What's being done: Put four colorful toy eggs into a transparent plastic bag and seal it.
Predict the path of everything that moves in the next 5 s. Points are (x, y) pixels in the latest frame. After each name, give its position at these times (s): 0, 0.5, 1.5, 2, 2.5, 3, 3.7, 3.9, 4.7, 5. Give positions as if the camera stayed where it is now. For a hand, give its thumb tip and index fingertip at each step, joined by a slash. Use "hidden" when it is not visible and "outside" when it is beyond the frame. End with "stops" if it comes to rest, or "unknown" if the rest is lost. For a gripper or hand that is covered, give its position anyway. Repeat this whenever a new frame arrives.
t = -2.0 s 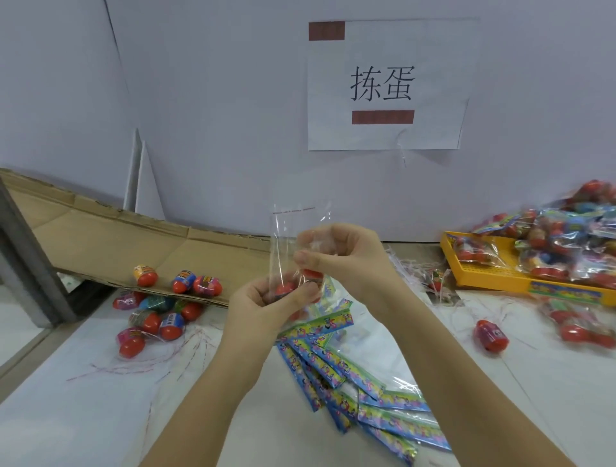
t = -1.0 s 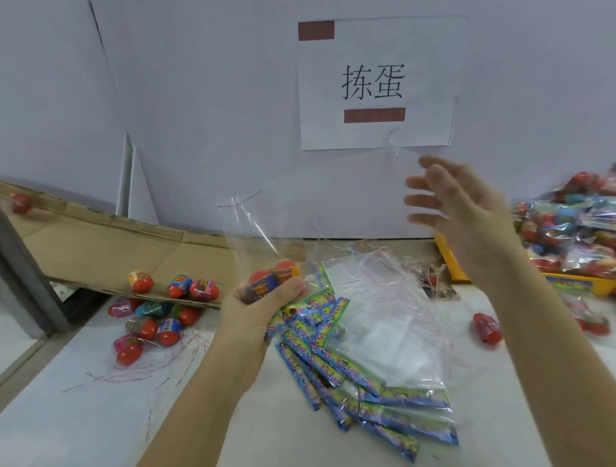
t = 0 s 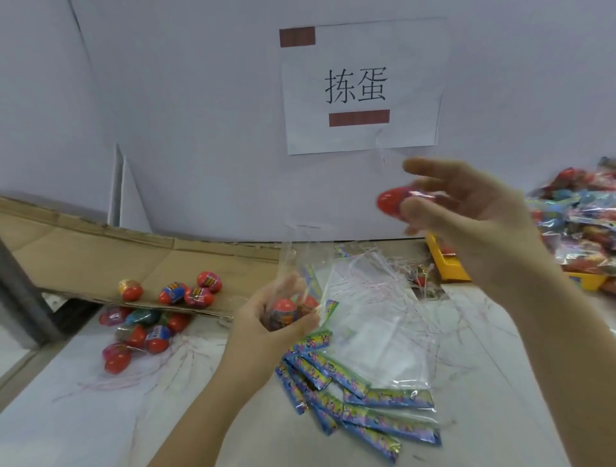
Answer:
clear plastic bag with colorful header: (303, 289) (308, 295) (282, 291) (210, 267) (232, 270) (270, 281) (275, 281) (277, 280) (266, 271) (262, 284)
red toy egg with blue label: (282, 313) (288, 317) (233, 301) (205, 293) (223, 297) (237, 302) (258, 310) (265, 312) (256, 297) (253, 309)
red toy egg with orange label: (307, 307) (315, 309) (290, 320) (232, 282) (247, 290) (276, 305) (287, 303) (287, 305) (282, 296) (279, 302)
red toy egg with pink label: (402, 201) (329, 244) (265, 277) (176, 252) (212, 259) (247, 274) (252, 273) (252, 272) (247, 246) (239, 271)
red toy egg with pink label: (209, 281) (209, 281) (209, 281) (248, 258) (286, 236) (273, 223) (288, 251) (298, 275) (286, 260) (282, 268)
left hand: (317, 323)/(300, 276) (333, 324)/(317, 274) (292, 287)/(286, 286) (210, 261)/(216, 255) (224, 264)/(234, 259) (273, 287)/(272, 266) (276, 286)/(277, 268) (276, 285)/(275, 268) (249, 273)/(257, 260) (251, 273)/(256, 259)
right hand: (412, 208)/(402, 169) (322, 248)/(331, 207) (300, 229)/(290, 212) unknown

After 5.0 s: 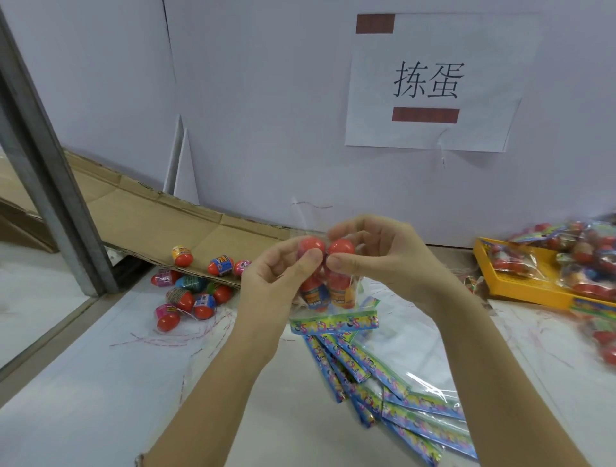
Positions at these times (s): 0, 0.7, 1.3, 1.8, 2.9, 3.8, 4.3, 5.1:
clear plastic bag with colorful header: (325, 270) (321, 272) (331, 294) (337, 293) (297, 288) (319, 269) (323, 272) (327, 282)
red toy egg with blue label: (314, 293) (309, 301) (319, 318) hidden (284, 309) (305, 295) (316, 296) (316, 303)
red toy egg with orange label: (341, 290) (335, 297) (339, 316) (332, 318) (309, 307) (333, 293) (343, 292) (344, 300)
red toy egg with pink label: (311, 253) (307, 255) (323, 283) (328, 280) (285, 273) (303, 252) (306, 257) (307, 262)
red toy egg with pink label: (341, 257) (338, 257) (338, 283) (348, 286) (309, 275) (331, 257) (332, 260) (334, 267)
left hand: (319, 257)/(319, 244) (292, 245)/(298, 230) (316, 253)/(321, 218) (309, 258)/(318, 222) (266, 255)/(277, 242) (280, 244)/(290, 240) (284, 250)/(290, 246) (287, 251)/(301, 238)
right hand: (332, 269)/(326, 242) (327, 259)/(324, 235) (325, 228)/(318, 223) (352, 217)/(353, 224) (454, 309)/(453, 313) (345, 244)/(338, 244) (354, 243)/(351, 241) (354, 255)/(344, 240)

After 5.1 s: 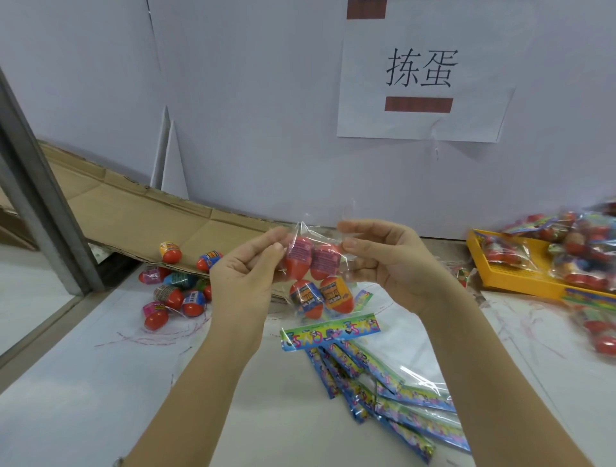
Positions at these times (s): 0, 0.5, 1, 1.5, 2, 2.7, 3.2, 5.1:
clear plastic bag with colorful header: (318, 277) (318, 276) (318, 287) (323, 286) (323, 276) (323, 269) (325, 259) hidden
red toy egg with blue label: (307, 299) (306, 297) (307, 303) (312, 303) (307, 295) (307, 289) (315, 276) hidden
red toy egg with orange label: (336, 295) (335, 294) (336, 297) (340, 295) (338, 286) (334, 282) (338, 267) hidden
red toy egg with pink label: (297, 257) (298, 257) (298, 261) (301, 263) (302, 256) (306, 254) (305, 245) hidden
red toy egg with pink label: (325, 261) (325, 261) (325, 264) (330, 262) (328, 253) (332, 254) (333, 244) hidden
left hand: (277, 245)/(290, 232) (277, 247)/(294, 229) (296, 239)/(295, 237) (279, 255)/(300, 247) (300, 269)/(293, 257) (299, 277)/(293, 250) (286, 227)/(275, 265) unknown
right hand: (345, 248)/(335, 233) (346, 250)/(340, 238) (343, 250)/(339, 240) (349, 248)/(353, 239) (346, 244)/(361, 241) (345, 244)/(325, 217) (342, 239)/(346, 218) unknown

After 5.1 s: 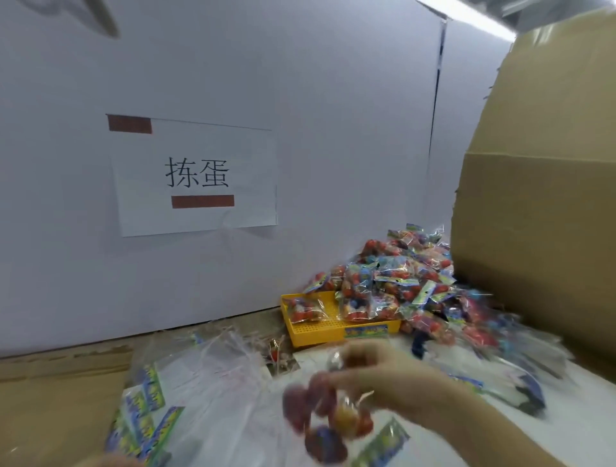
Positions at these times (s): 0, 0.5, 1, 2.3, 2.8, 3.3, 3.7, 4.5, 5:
clear plastic bag with colorful header: hidden hidden outside outside (112, 456) (107, 455) (80, 443) (14, 422) (4, 419)
red toy egg with pink label: hidden hidden hidden (169, 377) (169, 377) (169, 377) (169, 377) (198, 361) (189, 324)

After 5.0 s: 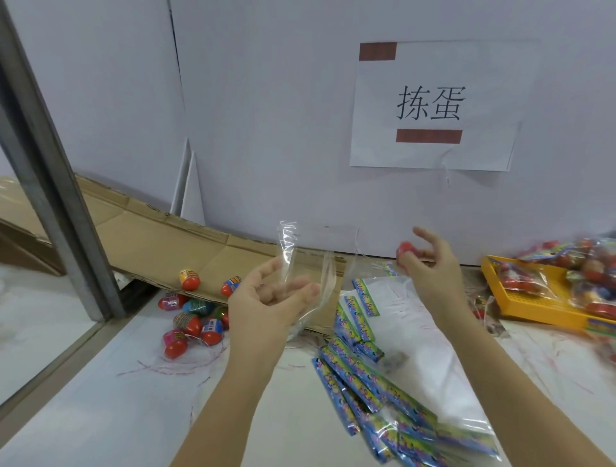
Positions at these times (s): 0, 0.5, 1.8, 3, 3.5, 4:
clear plastic bag with colorful header: (310, 277) (332, 295) (343, 299) (319, 292) (271, 260) (294, 265)
red toy egg with pink label: (407, 254) (363, 255) (341, 306) (314, 313) (266, 278) (282, 278)
red toy egg with pink label: (258, 292) (258, 292) (258, 292) (258, 292) (307, 280) (352, 269)
left hand: (318, 289)/(284, 256) (353, 314)/(320, 265) (370, 323)/(354, 273) (324, 281)/(317, 263) (267, 266)/(270, 256) (305, 284)/(292, 255)
right hand: (401, 250)/(406, 231) (364, 265)/(351, 228) (337, 268)/(349, 290) (323, 306)/(326, 291) (293, 298)/(311, 302) (342, 264)/(352, 254)

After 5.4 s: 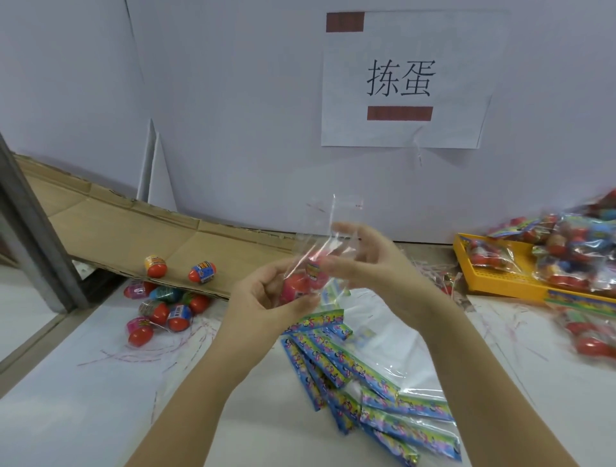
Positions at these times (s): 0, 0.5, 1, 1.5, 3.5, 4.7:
clear plastic bag with colorful header: (321, 265) (316, 276) (313, 270) (295, 268) (230, 246) (323, 293)
red toy egg with pink label: (294, 288) (295, 285) (295, 283) (280, 275) (220, 267) (304, 320)
red toy egg with pink label: (317, 271) (323, 281) (323, 282) (306, 271) (242, 250) hidden
red toy egg with blue label: (201, 272) (201, 272) (201, 272) (201, 272) (304, 219) (326, 278)
left hand: (320, 303)/(317, 262) (322, 296)/(311, 258) (315, 294)/(306, 254) (302, 286)/(293, 256) (259, 261)/(244, 222) (343, 307)/(336, 308)
right hand: (311, 274)/(318, 228) (303, 265)/(307, 261) (307, 254)/(309, 266) (307, 268)/(299, 258) (295, 209)/(296, 206) (326, 274)/(334, 271)

